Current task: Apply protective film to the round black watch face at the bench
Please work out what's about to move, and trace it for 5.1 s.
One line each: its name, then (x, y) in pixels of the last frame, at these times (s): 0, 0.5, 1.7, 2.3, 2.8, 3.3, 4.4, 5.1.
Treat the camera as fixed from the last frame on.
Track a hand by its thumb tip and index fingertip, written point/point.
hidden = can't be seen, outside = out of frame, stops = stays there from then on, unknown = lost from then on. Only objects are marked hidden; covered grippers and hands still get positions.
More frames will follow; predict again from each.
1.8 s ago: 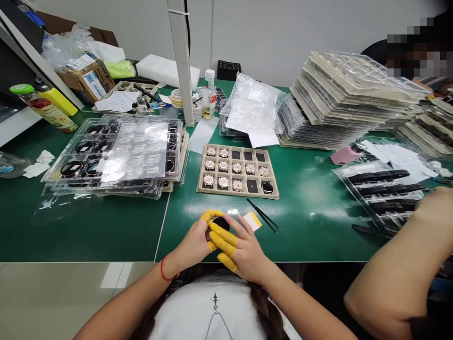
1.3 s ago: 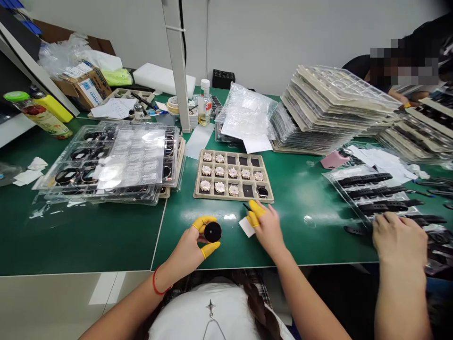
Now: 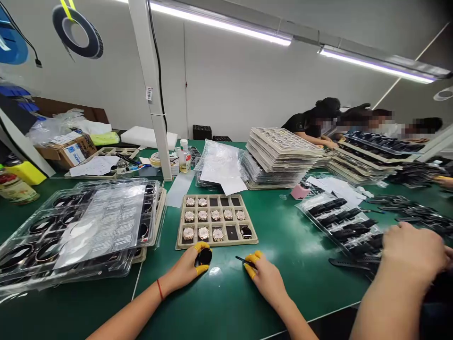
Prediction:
round black watch face: (205, 256) (202, 245) (201, 244) (203, 246) (200, 248) (200, 248) (154, 277) (161, 317)
black tweezers: (247, 263) (216, 175) (223, 157) hidden hidden (214, 150) (234, 183) (245, 260)
translucent film sheet: (179, 189) (179, 189) (179, 189) (179, 189) (178, 185) (198, 160) (202, 243) outside
left hand: (206, 266)/(211, 250) (205, 255)/(206, 239) (204, 255)/(206, 239) (205, 261)/(207, 241) (203, 263)/(205, 243) (203, 261)/(204, 242) (170, 284)/(157, 263) outside/(173, 308)
right hand: (249, 262)/(245, 260) (219, 178)/(221, 167) (222, 165)/(225, 162) (188, 187)/(192, 185) (172, 207)/(174, 202) (207, 160)/(206, 157) (219, 190)/(223, 187) (225, 260)/(223, 236)

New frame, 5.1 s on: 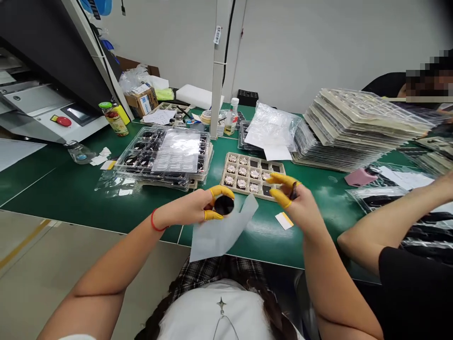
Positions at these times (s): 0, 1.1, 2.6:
round black watch face: (224, 205) (222, 220) (149, 229)
black tweezers: (293, 191) (268, 201) (203, 217)
translucent film sheet: (221, 231) (225, 232) (187, 232)
left hand: (223, 221)/(231, 204) (223, 227)/(227, 220) (156, 229)/(145, 223)
right hand: (270, 193)/(269, 178) (256, 200)/(255, 198) (206, 223)/(198, 212)

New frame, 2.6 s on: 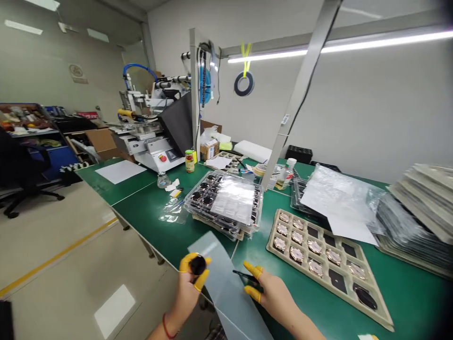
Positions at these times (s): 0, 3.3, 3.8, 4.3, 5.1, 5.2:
round black watch face: (197, 265) hidden hidden (358, 331) (325, 311) (325, 311)
black tweezers: (247, 278) (276, 272) stops
translucent film sheet: (228, 288) hidden hidden (263, 193) stops

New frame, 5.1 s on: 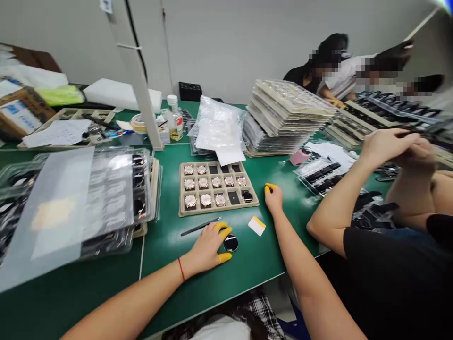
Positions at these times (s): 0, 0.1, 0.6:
round black watch face: (231, 244) (231, 243) (235, 252)
left hand: (228, 258)/(234, 233) (227, 254)/(234, 235) (230, 256)/(234, 244)
right hand: (266, 188)/(263, 186) (265, 186)/(263, 185) (270, 196)/(270, 195)

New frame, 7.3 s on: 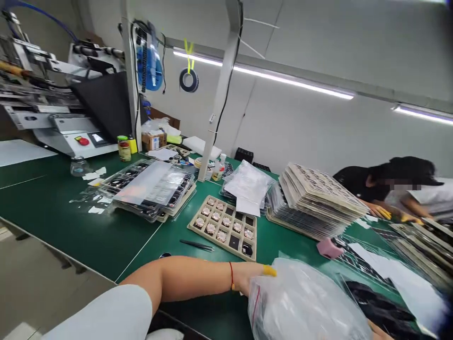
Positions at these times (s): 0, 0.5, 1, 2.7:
large filled clear plastic bag: (308, 304) (224, 223) (150, 185) (155, 182)
left hand: (287, 270)/(289, 273) (195, 180)/(199, 180) (143, 168)/(146, 167) (328, 235)/(324, 227)

